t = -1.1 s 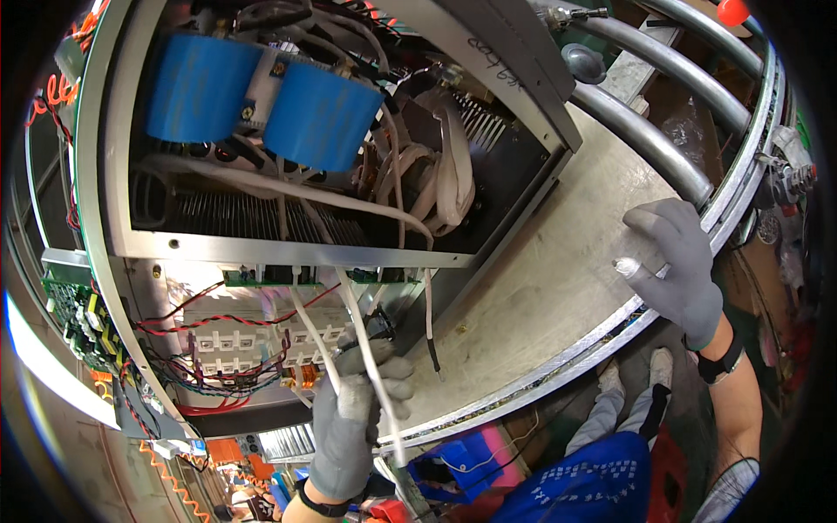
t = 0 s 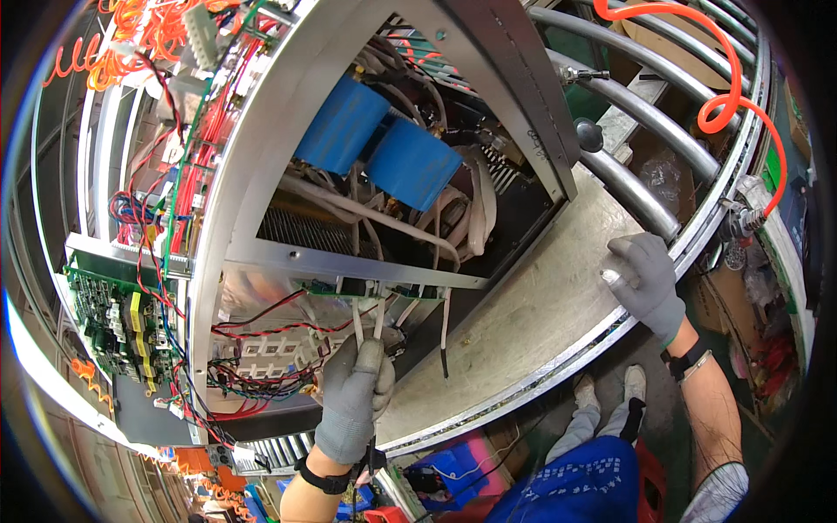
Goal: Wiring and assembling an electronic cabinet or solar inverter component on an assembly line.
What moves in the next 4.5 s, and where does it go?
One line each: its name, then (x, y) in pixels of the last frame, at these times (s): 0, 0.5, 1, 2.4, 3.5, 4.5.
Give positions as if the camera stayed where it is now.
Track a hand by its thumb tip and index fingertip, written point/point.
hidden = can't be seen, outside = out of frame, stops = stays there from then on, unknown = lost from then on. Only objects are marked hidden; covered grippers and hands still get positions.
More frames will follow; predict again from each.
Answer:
pair of white cables with black ends: (368, 350) (386, 356) (357, 354) (395, 359) stops
left hand: (374, 341)/(392, 346) (352, 322)/(399, 318) (355, 353)/(371, 351) (393, 330)/(388, 324) (431, 323)/(431, 323) (439, 437)/(433, 427)
right hand: (610, 278)/(616, 248) (608, 280)/(615, 245) (608, 276)/(617, 246) (604, 278)/(612, 251) (607, 279)/(613, 251) (595, 341)/(600, 322)

